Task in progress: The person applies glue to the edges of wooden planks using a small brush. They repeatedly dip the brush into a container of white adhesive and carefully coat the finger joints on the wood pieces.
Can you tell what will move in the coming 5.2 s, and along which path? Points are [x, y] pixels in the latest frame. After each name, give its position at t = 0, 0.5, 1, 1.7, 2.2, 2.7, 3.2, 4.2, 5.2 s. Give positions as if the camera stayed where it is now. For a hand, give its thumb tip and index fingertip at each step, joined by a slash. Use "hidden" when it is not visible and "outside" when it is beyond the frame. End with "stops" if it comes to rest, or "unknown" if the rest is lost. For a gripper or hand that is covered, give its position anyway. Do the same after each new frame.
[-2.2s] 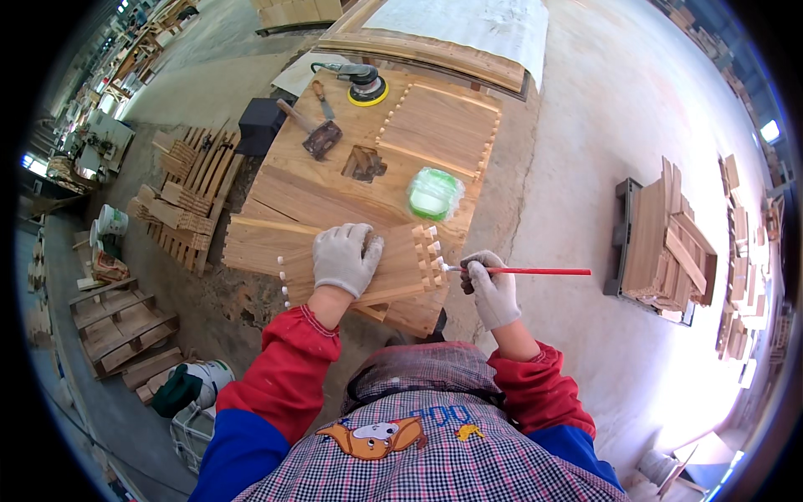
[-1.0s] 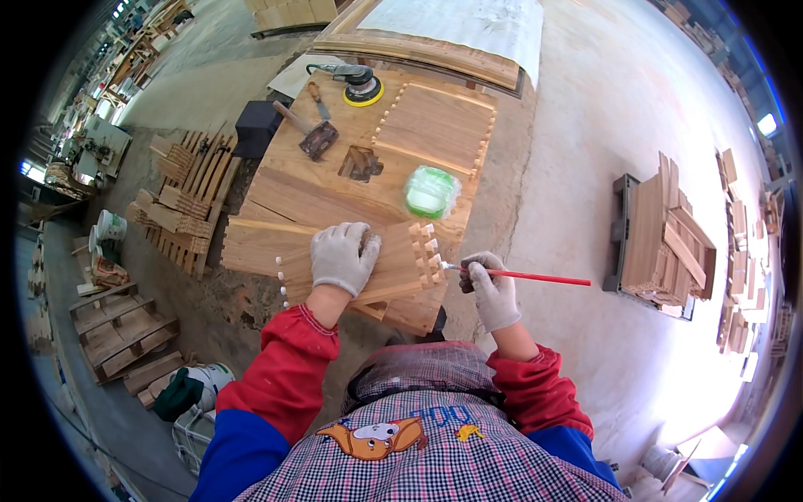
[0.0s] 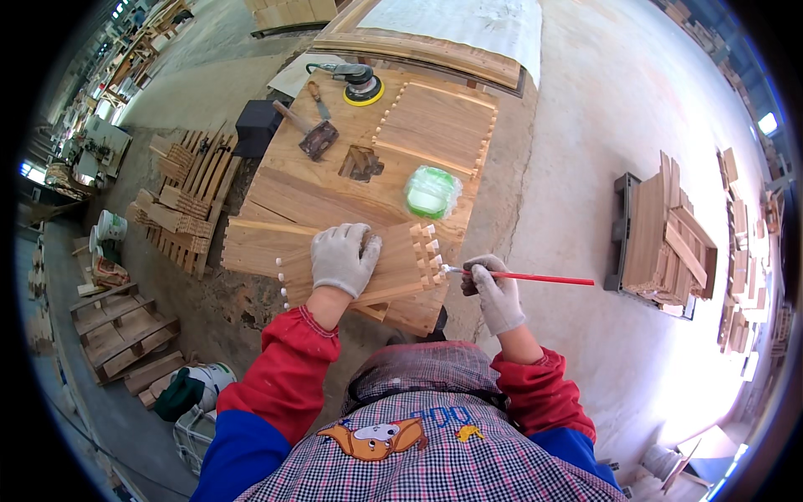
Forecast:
small red-handled brush: [518, 276] [510, 256] [506, 235] [509, 259] [449, 304] [467, 302] [516, 266] [514, 251] [514, 260]
left hand: [375, 241]/[365, 231] [374, 241]/[365, 231] [375, 243]/[365, 233] [375, 243]/[366, 231] [377, 237]/[369, 227] [394, 229]/[384, 224] [396, 229]/[386, 230] stops
right hand: [473, 267]/[465, 267] [466, 248]/[457, 248] [466, 226]/[456, 226] [470, 241]/[463, 234] [436, 290]/[437, 271] [456, 281]/[461, 262] [474, 242]/[465, 237] [471, 232]/[465, 229] [472, 244]/[464, 237]

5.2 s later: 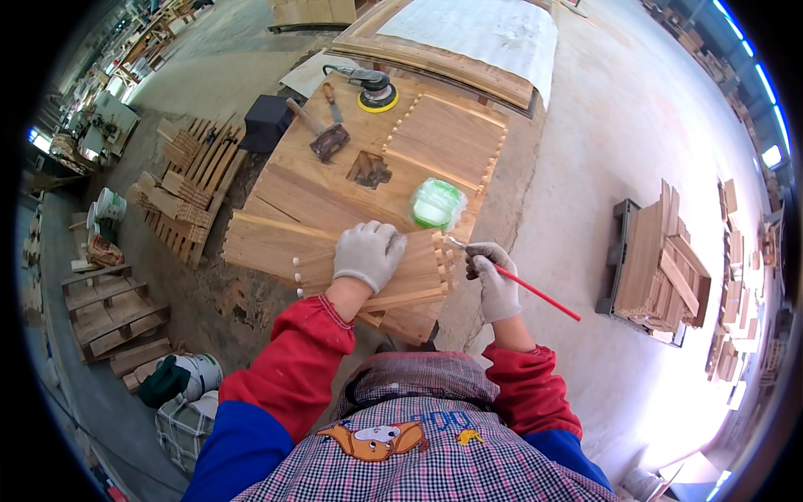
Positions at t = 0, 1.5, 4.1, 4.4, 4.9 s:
small red-handled brush: [513, 277] [522, 280] [504, 323] [505, 330] [510, 335]
right hand: [474, 258]/[467, 251] [482, 261]/[473, 262] [473, 297]/[466, 286] [474, 305]/[469, 294] [477, 309]/[471, 303]

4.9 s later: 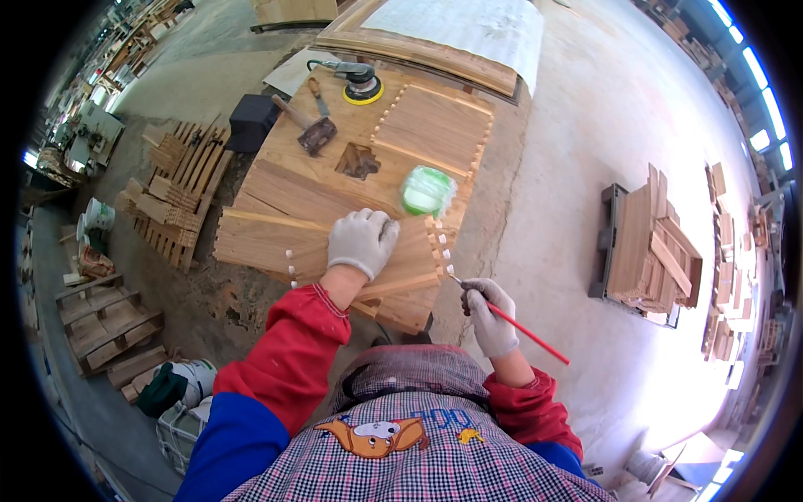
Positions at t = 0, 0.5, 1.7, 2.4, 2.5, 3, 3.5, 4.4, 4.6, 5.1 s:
small red-handled brush: [507, 318] [512, 306] [528, 322] [509, 236] [499, 219] [475, 205] [483, 208] [519, 232] [518, 231] [515, 221]
finger-jointed wooden plank: [364, 257] [364, 257] [367, 256] [376, 255] stops
right hand: [472, 294]/[465, 288] [478, 278]/[470, 277] [501, 292]/[498, 286] [482, 219]/[472, 212] [469, 208]/[458, 206] [442, 198]/[434, 199] [457, 199]/[448, 201] [486, 218]/[477, 219] [483, 216]/[474, 219] [476, 207]/[467, 212]

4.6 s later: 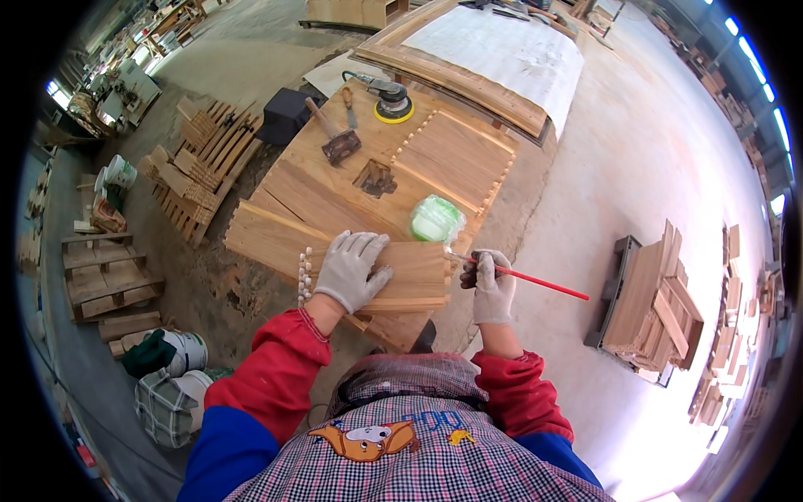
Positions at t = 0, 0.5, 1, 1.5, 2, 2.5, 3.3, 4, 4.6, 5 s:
small red-handled brush: [516, 275] [515, 265] [519, 248] [516, 252] [520, 260] [510, 275] [513, 279] [507, 283] [511, 301] [515, 282]
right hand: [484, 255]/[475, 255] [479, 245]/[469, 249] [479, 236]/[470, 243] [478, 238]/[468, 248] [478, 244]/[469, 253] [481, 251]/[472, 252] [478, 256]/[469, 255] [476, 261]/[469, 258] [472, 278]/[466, 279] [479, 260]/[469, 265]

